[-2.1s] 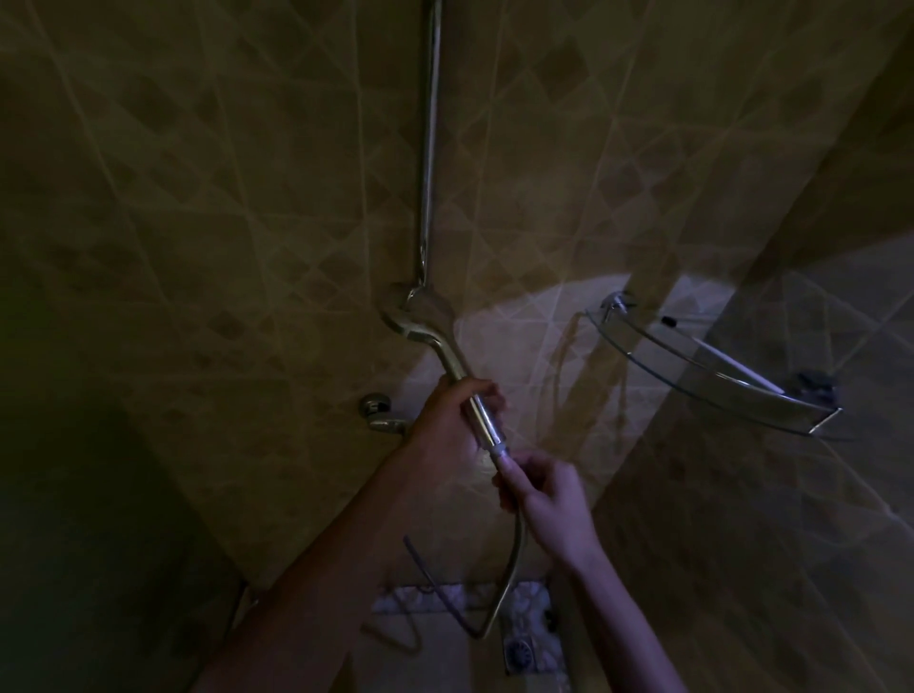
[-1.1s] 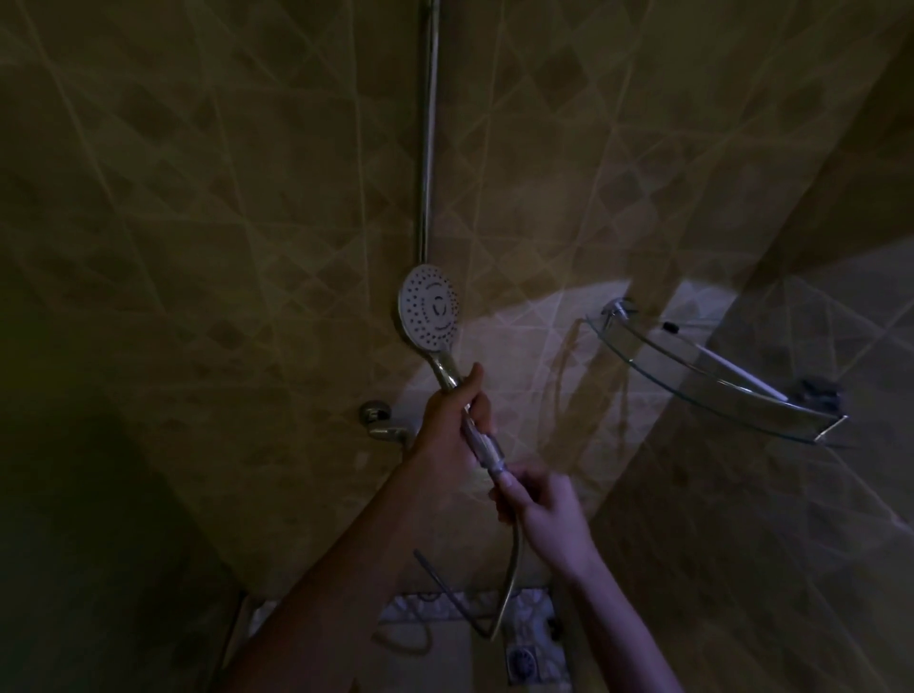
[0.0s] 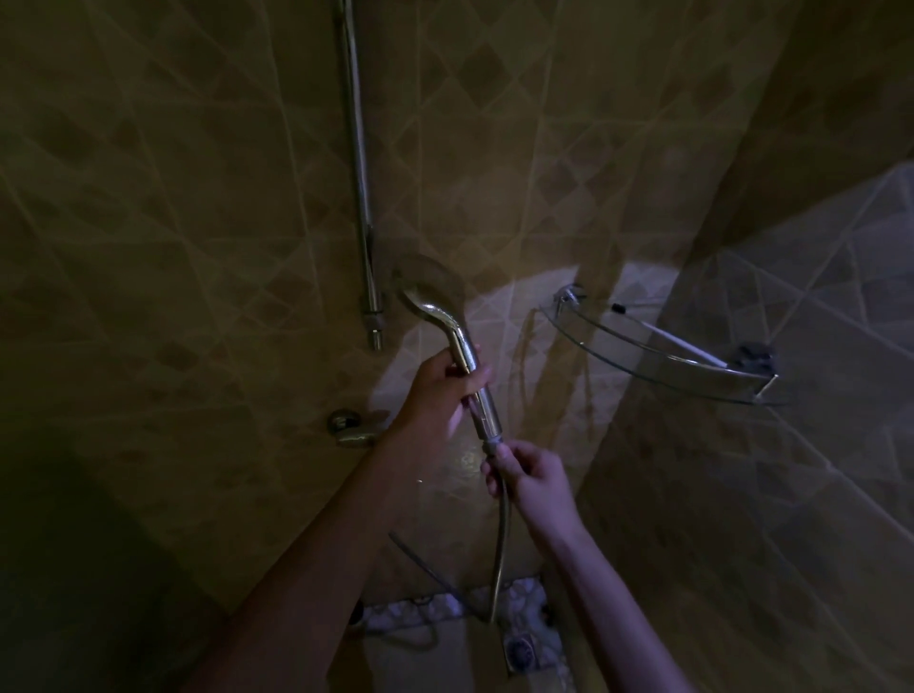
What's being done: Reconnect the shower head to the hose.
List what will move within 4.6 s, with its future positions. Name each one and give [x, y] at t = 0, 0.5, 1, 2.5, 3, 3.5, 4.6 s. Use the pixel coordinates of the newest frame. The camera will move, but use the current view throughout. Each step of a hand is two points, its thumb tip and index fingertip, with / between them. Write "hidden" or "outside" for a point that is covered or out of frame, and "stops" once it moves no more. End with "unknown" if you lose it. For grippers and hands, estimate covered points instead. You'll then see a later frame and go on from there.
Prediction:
chrome handheld shower head: [456, 332] [486, 350] [492, 351] [512, 357] [491, 357] [515, 355] [486, 351]
flexible metal shower hose: [490, 619] [455, 676] [479, 645] [478, 644] [480, 654] [488, 634] [488, 616]
left hand: [488, 374]/[487, 355] [519, 385]/[506, 374] [493, 403]/[509, 395] [519, 395]/[516, 401] [534, 397]/[523, 392] [520, 391]/[527, 391] [532, 379]/[530, 379]
right hand: [498, 447]/[482, 452] [498, 463]/[484, 475] [509, 474]/[496, 485] [513, 472]/[495, 481] [523, 464]/[509, 470] [528, 460]/[508, 469] [510, 463]/[491, 473]

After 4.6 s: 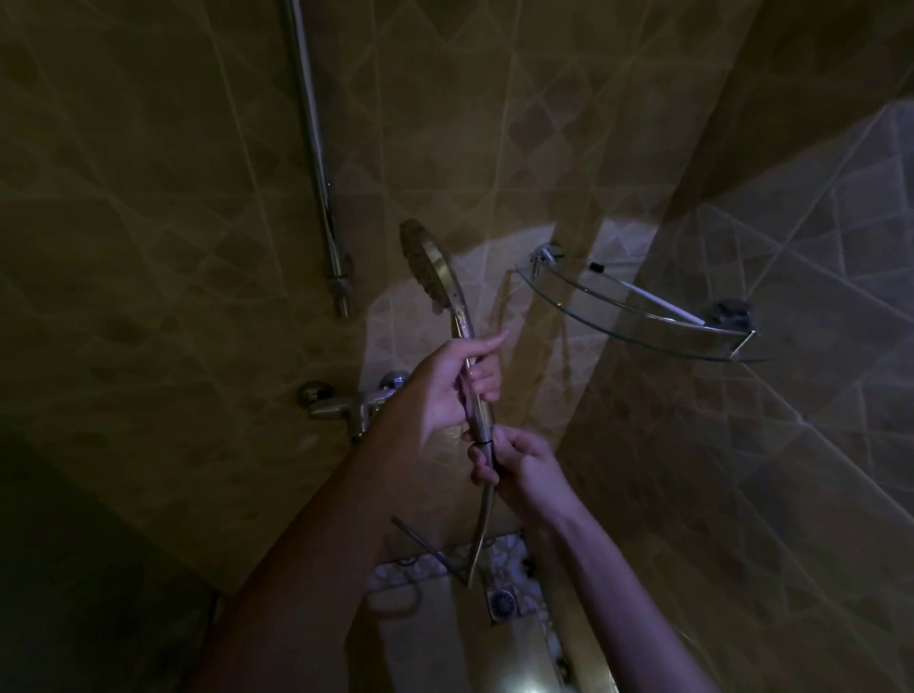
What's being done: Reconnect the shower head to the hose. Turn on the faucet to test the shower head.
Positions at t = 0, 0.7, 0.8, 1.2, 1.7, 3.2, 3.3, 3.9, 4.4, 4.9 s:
chrome handheld shower head: [458, 314] [451, 335] [448, 337] [446, 341] [459, 347] [531, 424] [545, 438] [565, 477] [563, 501] [566, 523]
flexible metal shower hose: [467, 582] [453, 604] [457, 597] [467, 617] [456, 609] [418, 614] [426, 621] [420, 664] [455, 643] [441, 661]
chrome faucet lever: [357, 426] [357, 426] [357, 426] [357, 426] [357, 426] [357, 426] [357, 426] [357, 433] [362, 435] [366, 444]
left hand: [508, 342]/[505, 342] [499, 353]/[485, 356] [503, 359]/[479, 362] [494, 383]/[464, 378] [484, 357]/[478, 359] [350, 436]/[363, 457] [352, 432]/[364, 453] [351, 431]/[380, 441] [353, 428]/[383, 435] [349, 421]/[390, 445]
right hand: [486, 429]/[467, 440] [491, 433]/[473, 448] [485, 438]/[469, 453] [473, 455]/[467, 465] [482, 454]/[476, 460] [509, 475]/[507, 489] [514, 486]/[524, 502] [537, 495]/[520, 508] [552, 512]/[542, 517] [555, 549]/[546, 557]

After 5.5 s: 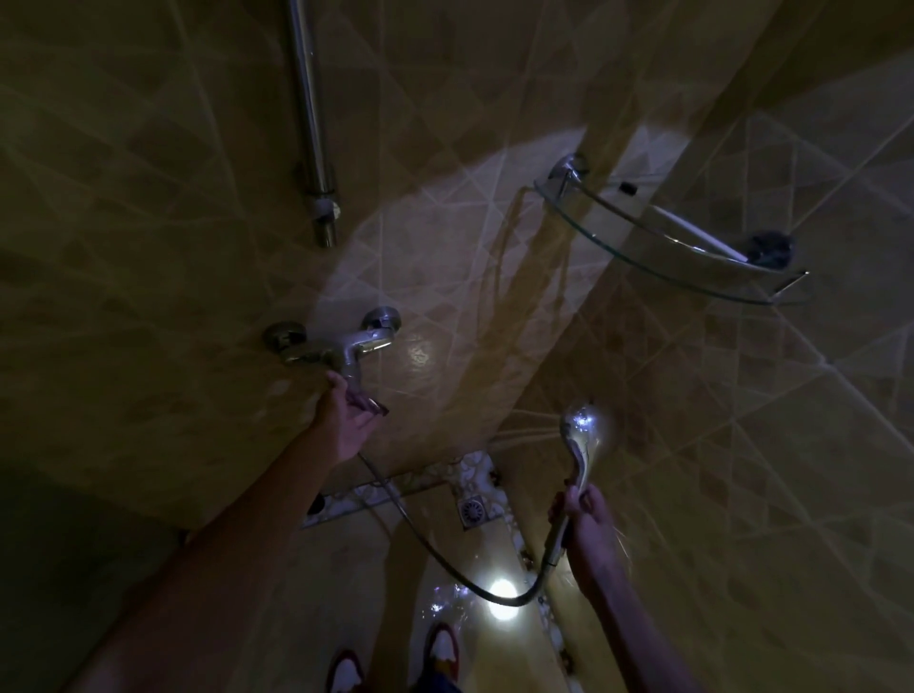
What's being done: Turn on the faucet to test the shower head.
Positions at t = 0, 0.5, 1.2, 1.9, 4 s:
right hand: [568, 492]/[563, 501] [568, 490]/[563, 500] [568, 486]/[562, 489] [560, 477]/[554, 476] [566, 483]/[566, 496]

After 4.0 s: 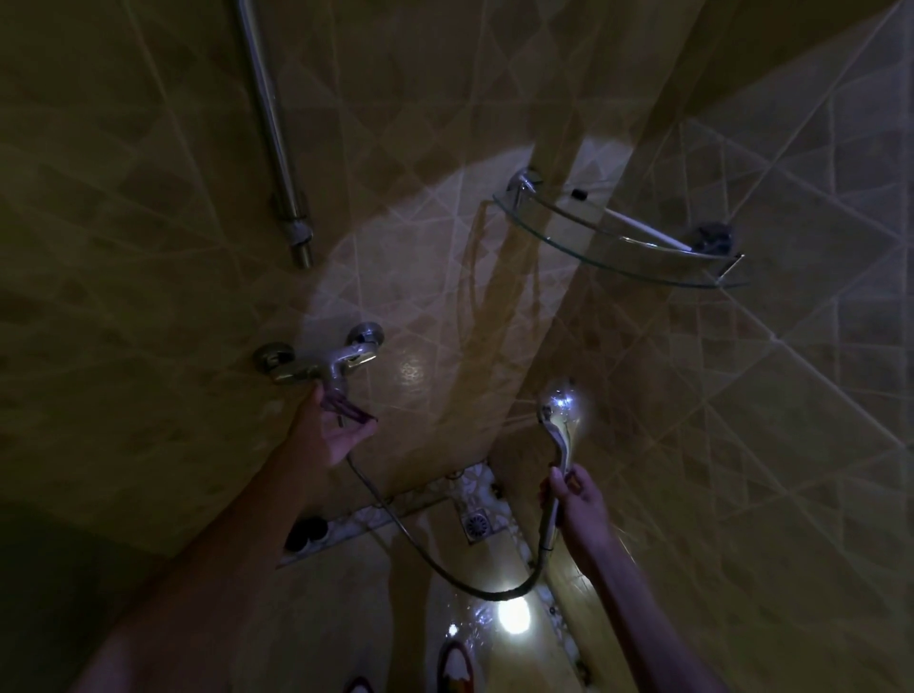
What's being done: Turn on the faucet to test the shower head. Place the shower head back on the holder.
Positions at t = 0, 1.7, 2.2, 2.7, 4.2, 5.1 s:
chrome handheld shower head: [563, 449] [563, 424] [560, 423] [563, 387] outside hidden
flexible metal shower hose: [468, 589] [471, 580] [465, 570] [489, 575] [504, 190] outside
left hand: [325, 380]/[343, 397] [350, 395]/[362, 393] unknown
right hand: [549, 474]/[550, 487] [551, 445]/[553, 465] [545, 442]/[546, 454] [553, 415]/[557, 409] outside unknown

